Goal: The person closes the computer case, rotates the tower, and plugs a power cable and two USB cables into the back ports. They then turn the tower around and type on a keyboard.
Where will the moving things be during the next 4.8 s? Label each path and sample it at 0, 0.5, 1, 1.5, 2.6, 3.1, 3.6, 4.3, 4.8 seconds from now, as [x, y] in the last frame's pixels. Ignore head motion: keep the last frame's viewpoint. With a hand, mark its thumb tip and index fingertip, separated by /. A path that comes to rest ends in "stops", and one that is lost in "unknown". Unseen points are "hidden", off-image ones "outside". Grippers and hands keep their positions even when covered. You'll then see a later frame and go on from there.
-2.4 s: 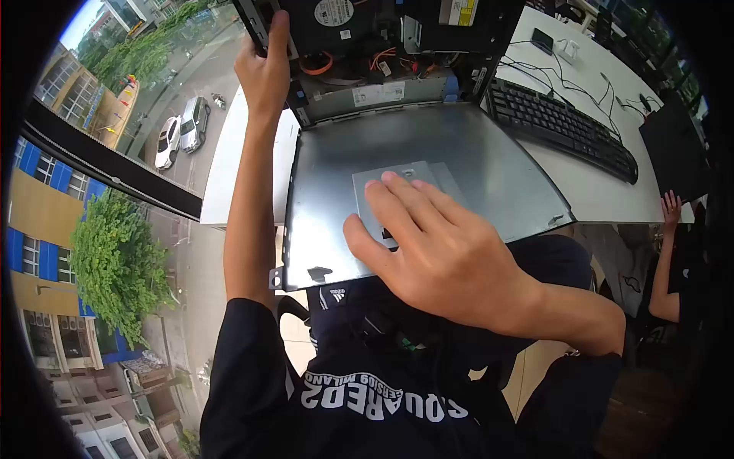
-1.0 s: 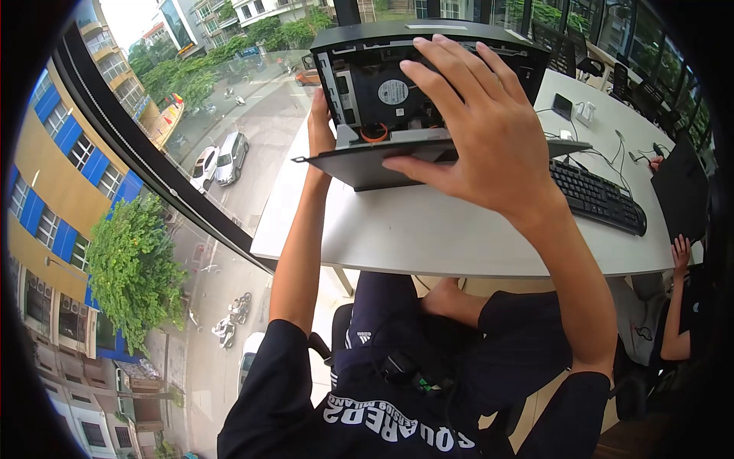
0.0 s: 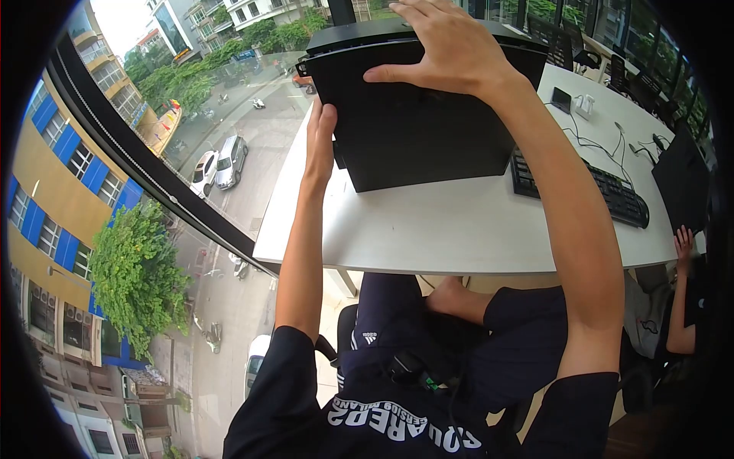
black computer tower: [419, 98] [421, 93] [416, 94] [418, 95] [429, 93] [435, 93] [437, 95] [435, 98] [420, 90]
computer case side panel: [419, 118] [422, 114] [420, 113] [421, 113] [432, 105] [437, 105] [436, 107] [436, 108] [419, 99]
left hand: [325, 102]/[334, 88] [345, 99]/[337, 84] [345, 99]/[338, 84] [345, 98]/[339, 85] [331, 97]/[330, 91] [323, 97]/[326, 97] [325, 94]/[332, 98] [330, 92]/[340, 105] [318, 91]/[325, 89]
right hand: [372, 77]/[404, 5] [378, 83]/[406, 20] [386, 66]/[423, 20] [392, 68]/[425, 22] [519, 66]/[542, 39] [525, 55]/[499, 57] [508, 66]/[502, 67] [508, 62]/[516, 64] [507, 134]/[519, 112]

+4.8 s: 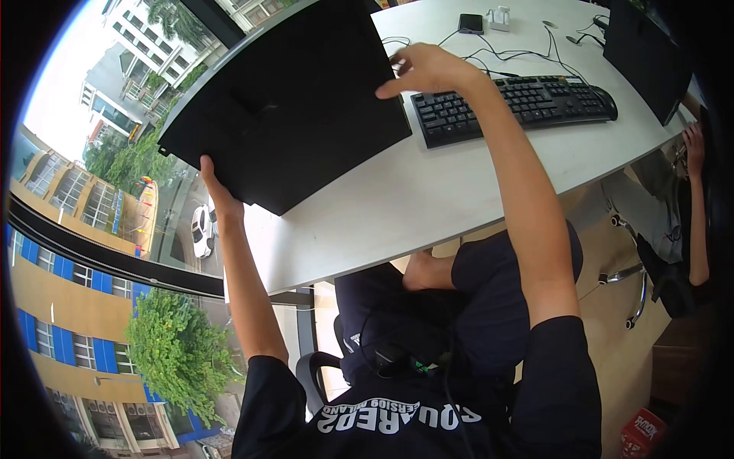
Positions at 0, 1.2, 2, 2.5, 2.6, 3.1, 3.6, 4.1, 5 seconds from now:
black computer tower: [292, 98] [260, 120] [235, 150] [250, 157] [251, 155] [281, 142] [289, 118] stops
computer case side panel: [296, 106] [267, 120] [253, 139] [275, 134] [282, 130] [312, 115] hidden hidden [315, 92]
left hand: [199, 155]/[216, 142] [216, 177]/[203, 190] [241, 188]/[210, 192] [278, 166]/[231, 182] [289, 172]/[239, 174] [315, 152]/[285, 145] [319, 128]/[283, 123] [380, 161]/[382, 140] [381, 105]/[384, 101]
right hand: [381, 96]/[396, 63] [291, 214]/[309, 128] [282, 255]/[298, 161] [303, 232]/[316, 145] [311, 225]/[318, 137] [342, 188]/[334, 131] [378, 156]/[390, 139] [445, 110]/[446, 113] [463, 120]/[467, 126]

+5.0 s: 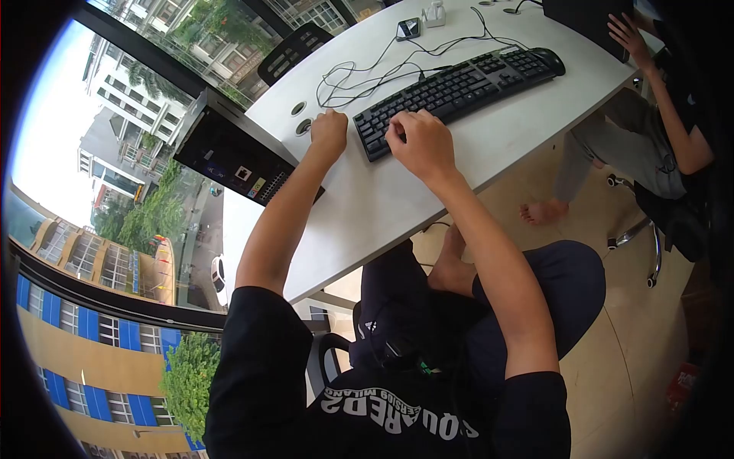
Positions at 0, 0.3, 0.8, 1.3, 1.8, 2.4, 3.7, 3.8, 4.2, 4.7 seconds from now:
black computer tower: [243, 158] [243, 158] [243, 158] [243, 158] [243, 158] [243, 158] [243, 158] [243, 158] [243, 158] [256, 170]
thick black power cable: [310, 126] [346, 139] [306, 179] [337, 218] [338, 221] [338, 222] [383, 193] [384, 178] [376, 169] [371, 172]
left hand: [332, 132]/[335, 128] [343, 144]/[350, 135] [337, 231]/[327, 208] [356, 289]/[347, 262] [380, 309]/[373, 281] [384, 314]/[378, 284] [296, 272]/[290, 247] [278, 246]/[272, 230] [157, 166]/[162, 149] [176, 131]/[189, 124]
right hand: [391, 127]/[397, 131] [387, 133]/[390, 129] [328, 220]/[319, 204] [369, 293]/[368, 279] [378, 300]/[373, 284] [383, 301]/[376, 284] [317, 258]/[331, 260] [313, 232]/[332, 235] [299, 219]/[318, 224] [299, 218]/[314, 224]

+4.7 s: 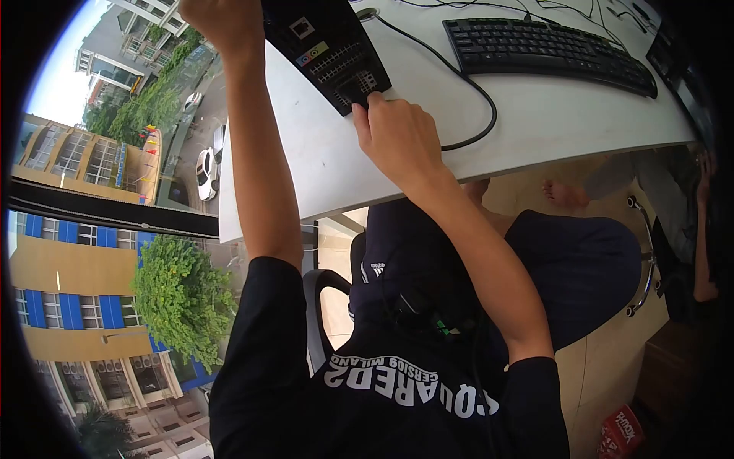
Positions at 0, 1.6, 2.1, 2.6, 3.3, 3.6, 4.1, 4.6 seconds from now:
black computer tower: [315, 32] hidden hidden [325, 45] [300, 15] stops
thin black USB cable: hidden hidden hidden hidden [542, 16] [542, 16] [529, 17] outside
thin black USB cable: hidden hidden hidden hidden [568, 21] [568, 21] [550, 22] outside

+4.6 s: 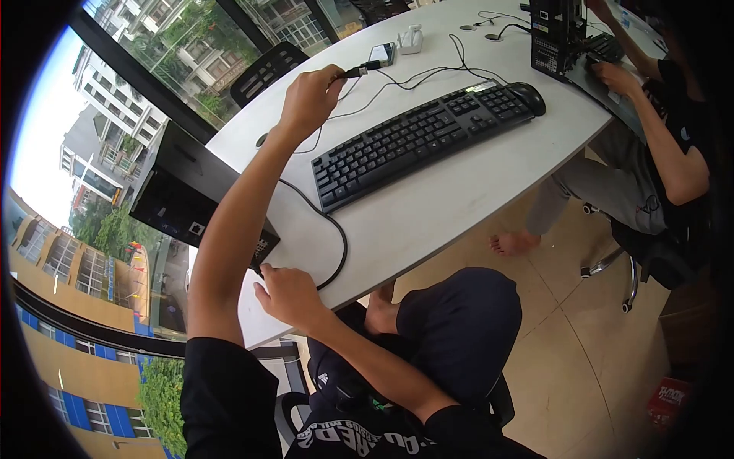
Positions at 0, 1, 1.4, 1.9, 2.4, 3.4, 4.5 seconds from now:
thick black power cable: [336, 224] [317, 232] stops
thin black USB cable: [353, 73] [227, 338] [238, 344] [225, 323] [229, 321] [230, 296] [216, 294]
thin black USB cable: [369, 67] [209, 343] [217, 351] [222, 337] [225, 329] [229, 320] [231, 318]
left hand: [344, 81]/[342, 78] [244, 337]/[248, 322] [254, 340]/[252, 322] [209, 297]/[200, 280] [210, 295]/[203, 276] [194, 265]/[214, 251] [178, 253]/[171, 256]
right hand: [257, 285]/[268, 279] [232, 347]/[244, 337] [239, 347]/[221, 325] [240, 336]/[228, 312] [239, 331]/[236, 304] [246, 325]/[242, 298] [248, 323]/[243, 297]

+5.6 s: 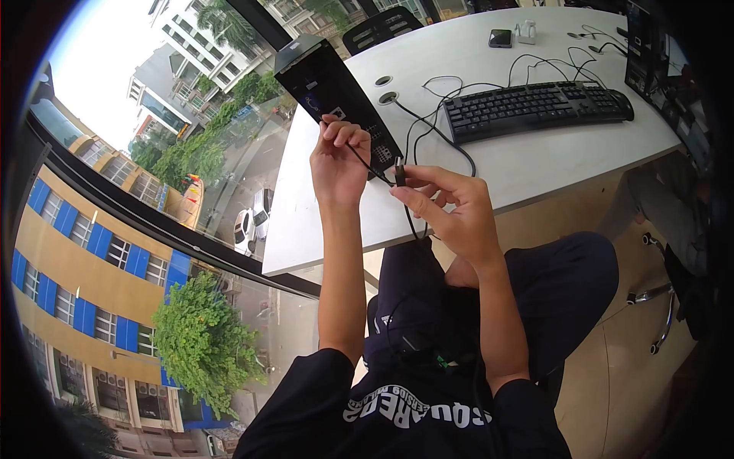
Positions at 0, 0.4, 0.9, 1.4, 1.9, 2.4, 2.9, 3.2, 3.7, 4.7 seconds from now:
thin black USB cable: [365, 163] [358, 162] [365, 169] [353, 145] stops
thin black USB cable: [400, 177] [411, 177] [419, 181] [395, 181] [364, 165] [341, 124] [347, 125] [340, 126] [329, 129] [349, 156]
left hand: [320, 122]/[321, 118] [321, 121]/[319, 117] [319, 134]/[335, 125] [378, 182]/[374, 165] [345, 161]/[346, 149] [274, 95]/[266, 89] [307, 87]/[287, 64] [303, 93]/[287, 63] [311, 103]/[288, 61] [311, 105]/[288, 61]
right hand: [399, 196]/[398, 172] [409, 195]/[408, 172] [420, 199]/[416, 172] [399, 198]/[395, 173] [382, 190]/[378, 177] [352, 131]/[354, 133] [359, 135]/[361, 139] [348, 135]/[353, 141] [338, 133]/[342, 137] [351, 170]/[358, 182]

